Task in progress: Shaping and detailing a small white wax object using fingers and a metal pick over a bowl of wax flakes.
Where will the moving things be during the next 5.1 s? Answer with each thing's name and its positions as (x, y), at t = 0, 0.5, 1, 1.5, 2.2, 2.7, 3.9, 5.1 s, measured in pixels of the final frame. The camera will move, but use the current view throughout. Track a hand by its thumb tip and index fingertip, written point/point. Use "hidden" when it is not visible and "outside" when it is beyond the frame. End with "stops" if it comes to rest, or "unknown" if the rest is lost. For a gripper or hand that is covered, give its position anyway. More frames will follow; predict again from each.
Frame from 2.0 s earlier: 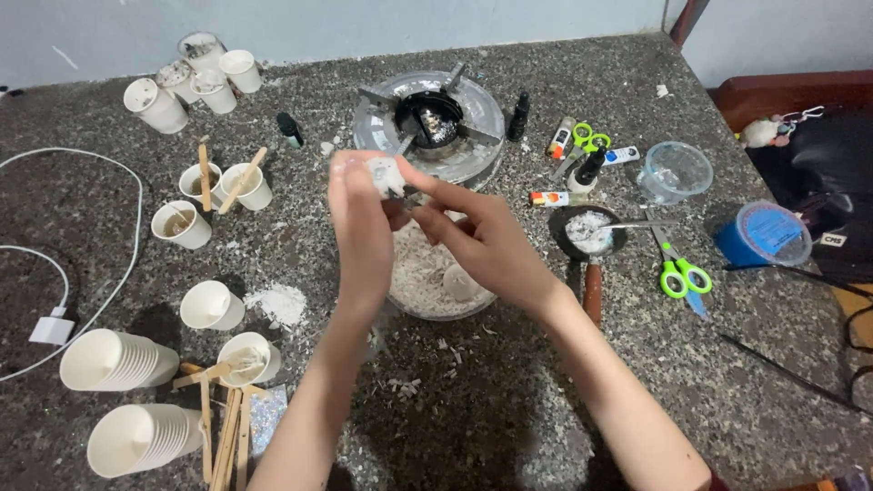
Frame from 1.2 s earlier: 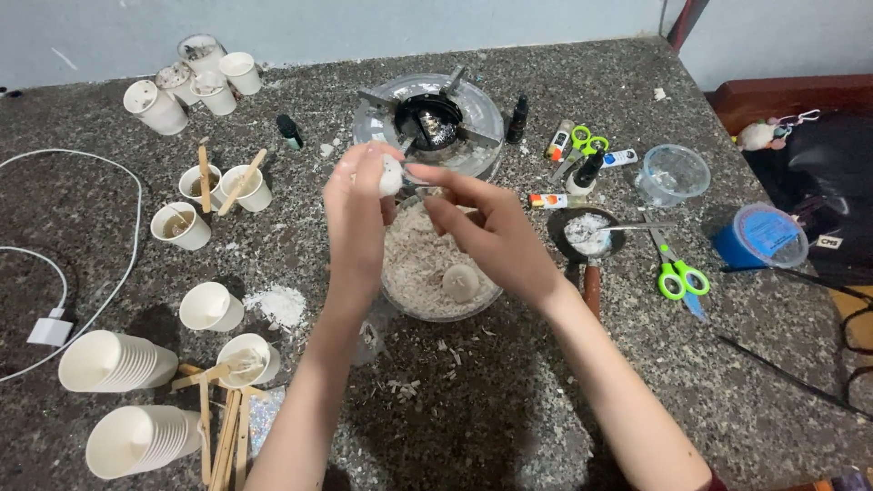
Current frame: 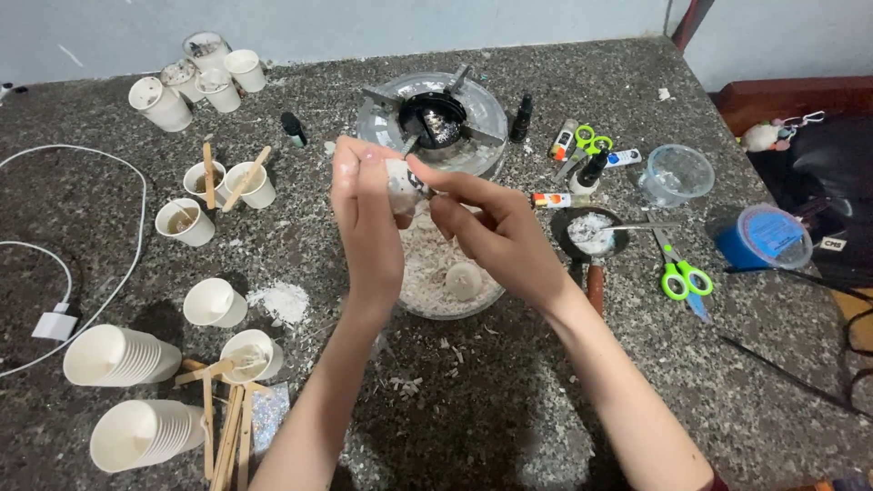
small metal carving tool: (424, 190) (418, 199) (417, 205) (414, 207) (411, 207) (412, 208) (431, 194) (424, 212)
right hand: (440, 203)/(416, 170) (435, 217)/(413, 170) (435, 217)/(413, 169) (433, 220)/(408, 171) (431, 219)/(406, 169) (431, 221)/(405, 169) (445, 210)/(416, 178) (439, 221)/(407, 173)

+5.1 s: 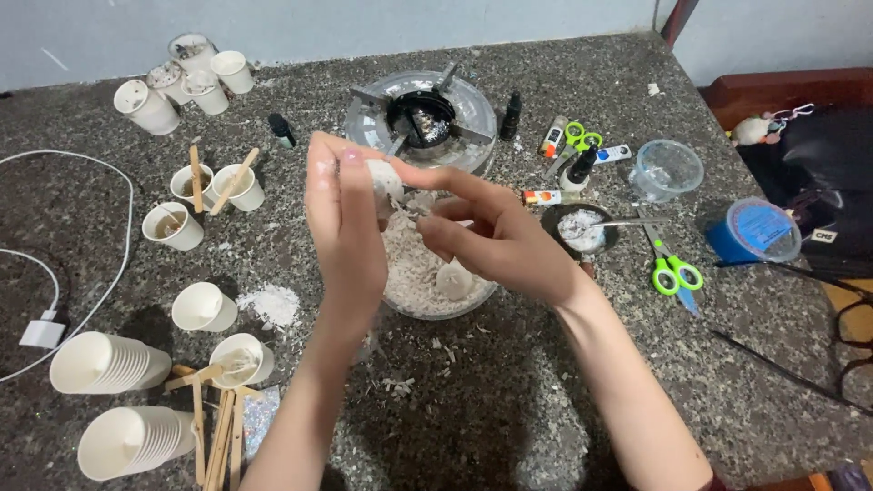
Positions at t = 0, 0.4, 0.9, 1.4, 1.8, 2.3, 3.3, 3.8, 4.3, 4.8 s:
small metal carving tool: (409, 211) (420, 190) (412, 202) (408, 215) (406, 209) (410, 192) (412, 194) (406, 204) stops
left hand: (350, 154)/(378, 175) (357, 156)/(383, 177) (353, 156)/(383, 178) (353, 156)/(381, 174) (347, 156)/(380, 173) (352, 159)/(380, 174) (354, 150)/(387, 176) (362, 153)/(402, 179) (378, 166)/(405, 194) (379, 165)/(394, 206)
right hand: (425, 220)/(392, 173) (437, 204)/(408, 179) (428, 216)/(399, 182) (425, 227)/(398, 182) (417, 221)/(399, 180) (419, 209)/(400, 178) (421, 201)/(391, 166) (416, 220)/(390, 170) (412, 219)/(379, 168) (414, 214)/(379, 164)

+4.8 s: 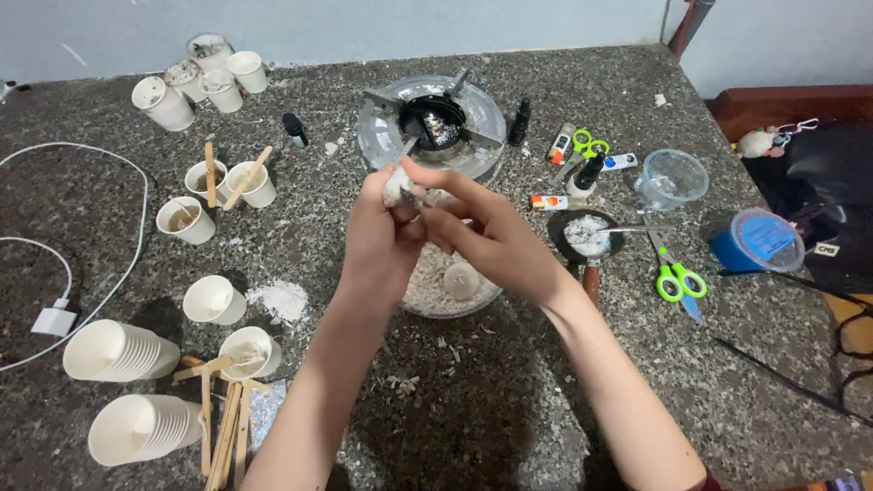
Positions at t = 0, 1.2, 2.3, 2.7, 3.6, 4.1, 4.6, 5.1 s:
small metal carving tool: (415, 203) (410, 209) (424, 195) (401, 196) (399, 214) (404, 207) (399, 201) (396, 198)
left hand: (393, 166)/(407, 206) (402, 167)/(405, 204) (391, 161)/(407, 190) (356, 139)/(400, 165) (363, 147)/(400, 167) (373, 150)/(401, 172) (371, 142)/(406, 159) (356, 155)/(399, 171)
right hand: (427, 214)/(395, 164) (430, 219)/(404, 161) (445, 203)/(414, 164) (423, 212)/(408, 215) (419, 216)/(407, 227) (427, 214)/(418, 226) (419, 214)/(405, 212) (417, 210)/(397, 214)

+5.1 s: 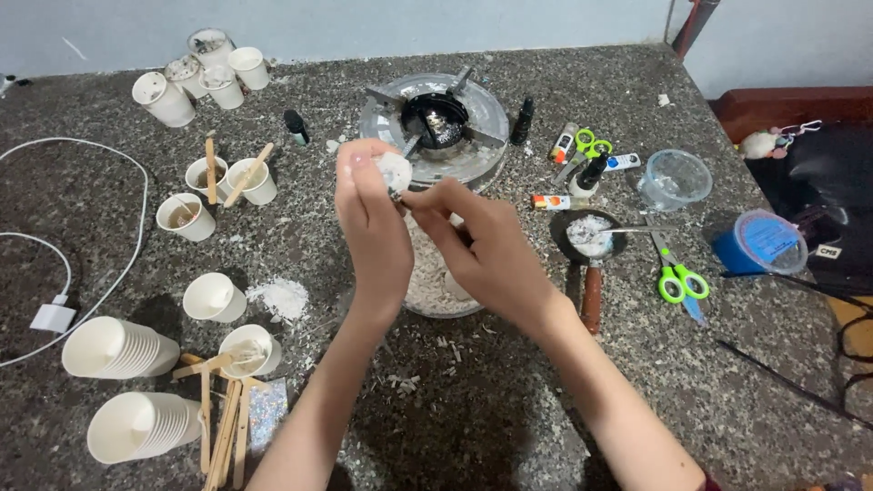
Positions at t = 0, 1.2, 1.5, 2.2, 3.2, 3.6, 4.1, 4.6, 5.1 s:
small metal carving tool: (400, 198) (411, 191) (413, 190) (397, 204) (403, 205) (412, 188) (404, 204) (428, 187) (436, 181)
left hand: (360, 155)/(403, 171) (355, 160)/(394, 186) (347, 147)/(385, 159) (357, 147)/(384, 162) (356, 155)/(380, 173) (361, 150)/(386, 172) (352, 154)/(383, 165) (377, 149)/(398, 167) (379, 147)/(396, 161)
right hand: (421, 210)/(400, 215) (450, 184)/(440, 184) (433, 205)/(418, 190) (417, 212)/(403, 214) (415, 212)/(398, 187) (424, 202)/(405, 185) (416, 216)/(399, 187) (437, 193)/(412, 166) (441, 193)/(419, 169)

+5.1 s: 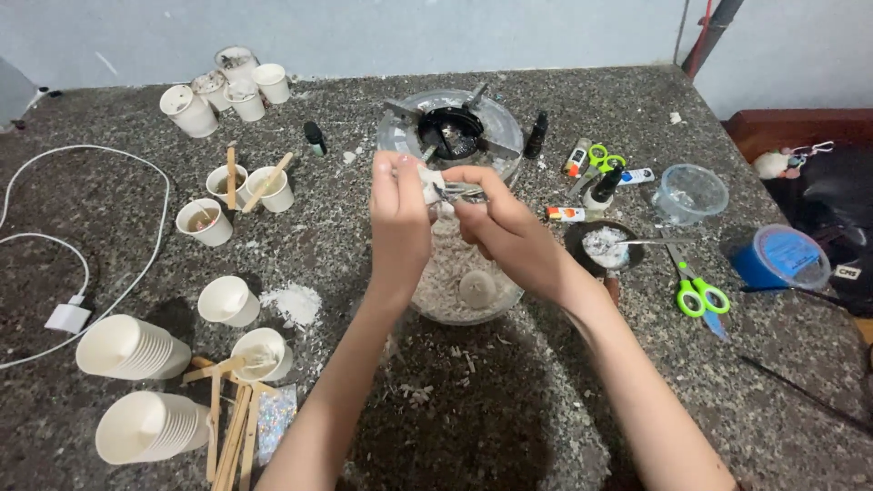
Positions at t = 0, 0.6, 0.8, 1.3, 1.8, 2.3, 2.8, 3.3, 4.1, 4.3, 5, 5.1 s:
small white wax piece: (430, 185) (418, 187) (417, 191) (415, 190) (417, 190) (420, 192) (418, 193) (415, 194) (414, 194) (422, 195) stops
small metal carving tool: (460, 194) (448, 207) (454, 206) (449, 211) (450, 214) (451, 213) (444, 220) (436, 223) (439, 221) (454, 212) (457, 209) (460, 206)
left hand: (405, 160)/(420, 175) (380, 159)/(420, 176) (373, 166)/(421, 172) (380, 170)/(414, 178) (395, 179)/(412, 171) (396, 181)/(422, 175) (400, 183)/(423, 177) (395, 183)/(428, 176) (405, 180)/(436, 172) (412, 185)/(440, 174) (417, 189)/(444, 180) (417, 189)/(445, 183)
right hand: (465, 204)/(442, 182) (457, 222)/(434, 190) (462, 217)/(438, 193) (457, 226)/(433, 198) (456, 231)/(432, 197) (455, 229)/(433, 201) (452, 232)/(431, 203) (449, 240)/(427, 201) (445, 240)/(424, 200) (447, 228)/(426, 195) (456, 223)/(433, 198) (462, 217)/(437, 198)

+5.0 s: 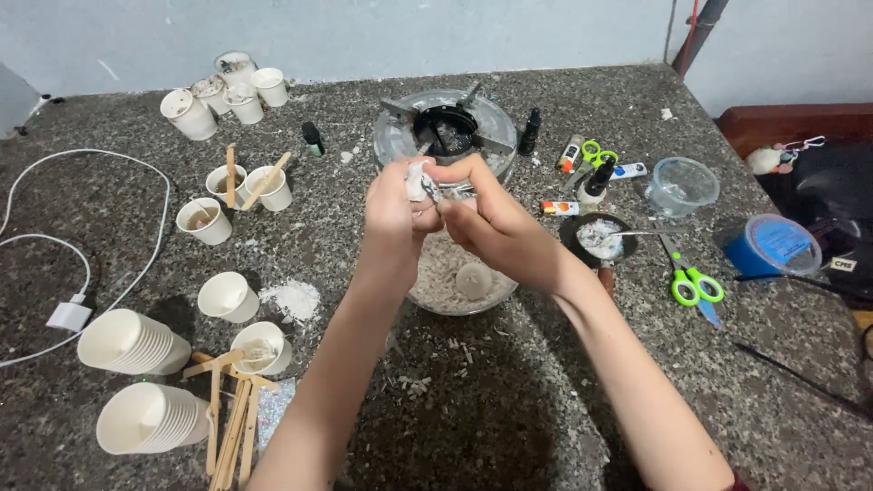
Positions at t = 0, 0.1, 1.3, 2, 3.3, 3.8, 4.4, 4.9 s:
small white wax piece: (417, 181) (418, 182) (416, 180) (416, 184) (425, 226) (433, 232) (442, 233) (442, 233)
small metal carving tool: (450, 190) (453, 187) (441, 197) (449, 192) (454, 249) (458, 250) (476, 241) (470, 241)
left hand: (411, 171)/(439, 163) (411, 170)/(439, 165) (408, 166)/(436, 159) (408, 170)/(437, 163) (409, 221)/(438, 205) (418, 229)/(446, 211) (426, 230)/(453, 210) (428, 232)/(451, 208)
right hand: (449, 204)/(427, 179) (455, 198)/(431, 179) (443, 214)/(422, 178) (446, 204)/(428, 185) (458, 265)/(455, 227) (463, 259)/(449, 229) (478, 251)/(460, 221) (473, 251)/(459, 221)

